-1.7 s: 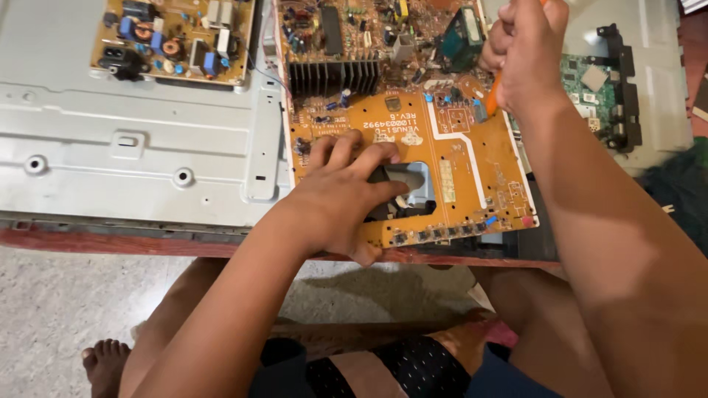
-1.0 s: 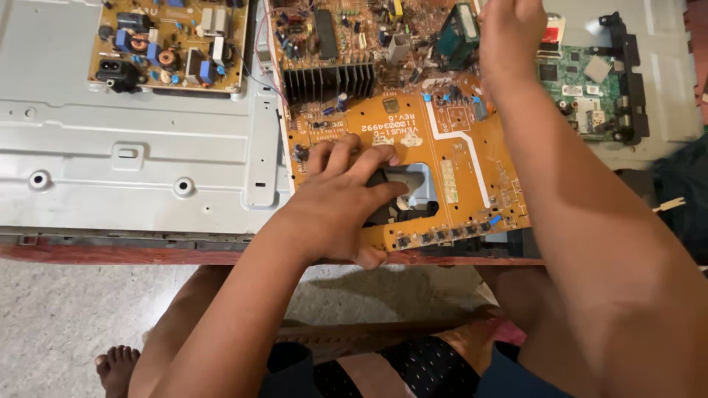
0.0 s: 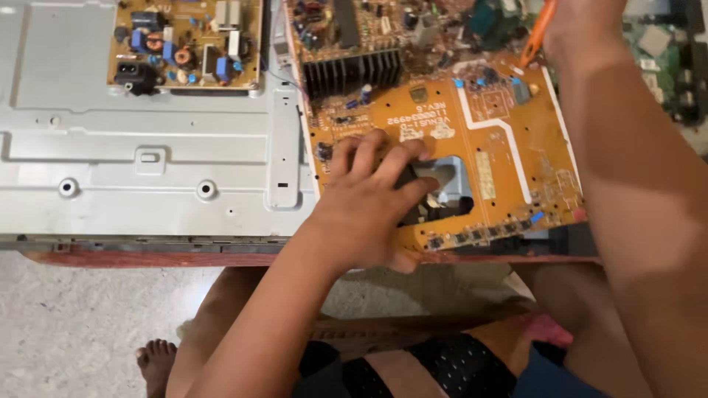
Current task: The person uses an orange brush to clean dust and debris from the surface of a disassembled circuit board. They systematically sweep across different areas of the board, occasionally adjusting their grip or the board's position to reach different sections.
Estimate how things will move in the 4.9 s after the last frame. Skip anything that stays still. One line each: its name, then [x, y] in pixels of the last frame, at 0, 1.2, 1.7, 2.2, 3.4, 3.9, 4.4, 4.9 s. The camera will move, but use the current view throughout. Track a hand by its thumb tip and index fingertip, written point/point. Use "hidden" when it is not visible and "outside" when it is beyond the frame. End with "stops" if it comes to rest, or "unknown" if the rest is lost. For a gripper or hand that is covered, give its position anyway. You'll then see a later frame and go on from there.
orange toothbrush: [539, 29] [554, 54] [575, 51] [559, 71] [609, 33] [587, 43] [620, 19] [666, 16]
right hand: outside outside/[575, 34] outside/[627, 47] outside/[622, 53] [679, 3]/[590, 52] [636, 12]/[573, 58] outside/[615, 25] outside/[654, 19]

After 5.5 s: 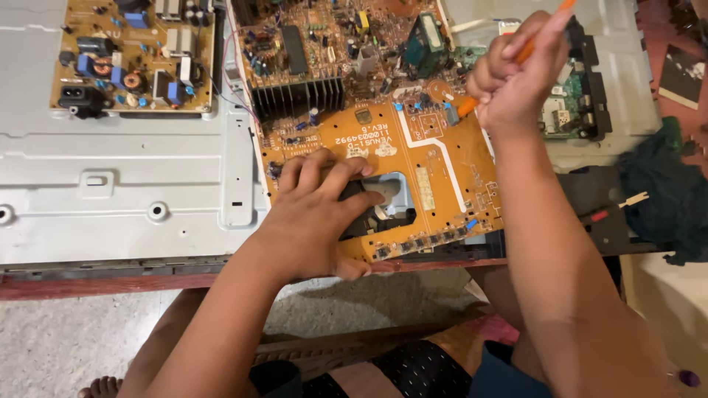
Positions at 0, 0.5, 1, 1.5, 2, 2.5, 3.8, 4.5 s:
orange toothbrush: [525, 51] [521, 161] [478, 146] [470, 226] [461, 112] [459, 86] [489, 52] [399, 88]
large orange circuit board with black heatsink: [370, 108] [354, 113] [344, 116] [345, 119] [343, 127] [343, 125] [357, 116] [350, 115]
left hand: [358, 276]/[379, 197] [349, 281]/[370, 200] [346, 276]/[366, 201] [334, 279]/[363, 197] [339, 282]/[349, 177] [340, 281]/[349, 178] [351, 279]/[359, 177] [349, 276]/[356, 173]
right hand: [573, 26]/[517, 59] [532, 184]/[522, 156] [485, 176]/[486, 176] [476, 244]/[476, 237] [461, 143]/[466, 139] [464, 124]/[470, 118] [489, 84]/[490, 83] [404, 115]/[406, 131]

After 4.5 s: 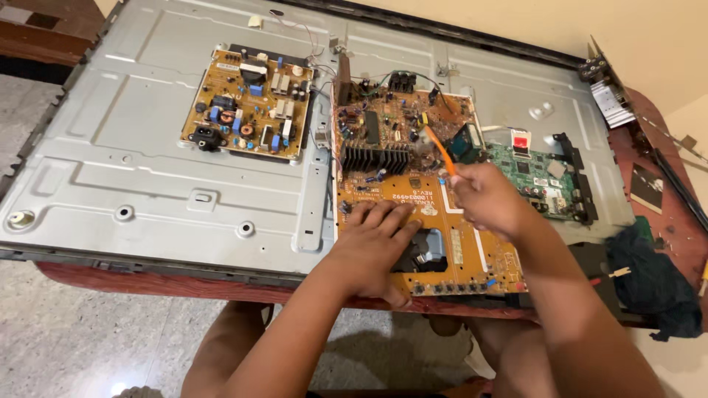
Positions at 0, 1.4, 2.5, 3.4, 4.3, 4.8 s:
orange toothbrush: [449, 164] [449, 170] [542, 70] [517, 79] [501, 174] [492, 224]
right hand: [451, 183]/[450, 195] [455, 185]/[453, 178] [515, 60]/[496, 102] [483, 75]/[473, 107] [518, 125]/[521, 128] [518, 259]/[500, 221]

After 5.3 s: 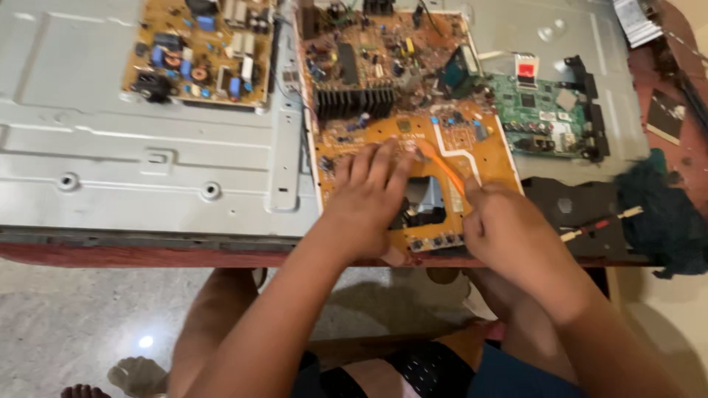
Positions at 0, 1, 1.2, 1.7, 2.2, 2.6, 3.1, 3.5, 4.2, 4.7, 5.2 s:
orange toothbrush: [460, 185] [446, 138] [443, 121] [451, 133] [453, 138] [460, 131] [444, 129] [440, 117] [440, 135] [454, 137] [451, 117]
left hand: [398, 264]/[408, 149] [406, 256]/[411, 157] stops
right hand: [481, 208]/[475, 180] [452, 160]/[453, 154] [454, 149]/[458, 140] [449, 152]/[448, 155] [455, 151]/[453, 158] [455, 150]/[457, 149] [453, 153]/[458, 142] [450, 170]/[458, 142] [454, 178]/[458, 144] [452, 161]/[450, 168] [464, 160]/[466, 142]

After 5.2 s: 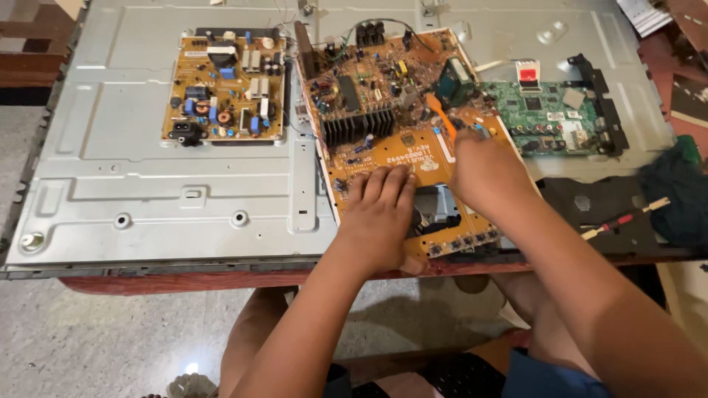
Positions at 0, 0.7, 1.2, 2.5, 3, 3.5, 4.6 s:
orange toothbrush: [452, 130] [514, 172] [577, 213] [542, 204] [556, 203] [574, 203] [573, 189]
left hand: [419, 271]/[408, 175] [418, 268]/[403, 169] [409, 279]/[398, 173] [402, 274]/[393, 171] [406, 276]/[397, 173] [407, 277]/[394, 174] [406, 270]/[397, 168]
right hand: [471, 170]/[471, 152] [528, 210]/[527, 194] [594, 227]/[577, 219] [584, 215]/[546, 196] [600, 218]/[560, 196] [608, 209]/[586, 197] [598, 200]/[573, 186]

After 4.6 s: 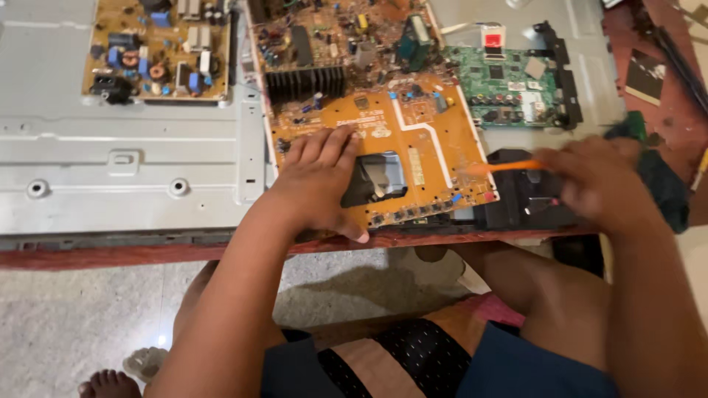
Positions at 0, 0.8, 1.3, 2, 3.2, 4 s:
orange toothbrush: [531, 165] [525, 170] [519, 195] [483, 211] [476, 223] [492, 220]
right hand: [554, 176]/[531, 161] [550, 192]/[530, 164] [542, 222]/[532, 196] [502, 251]/[497, 207] [490, 258]/[495, 221] [494, 251]/[495, 222]

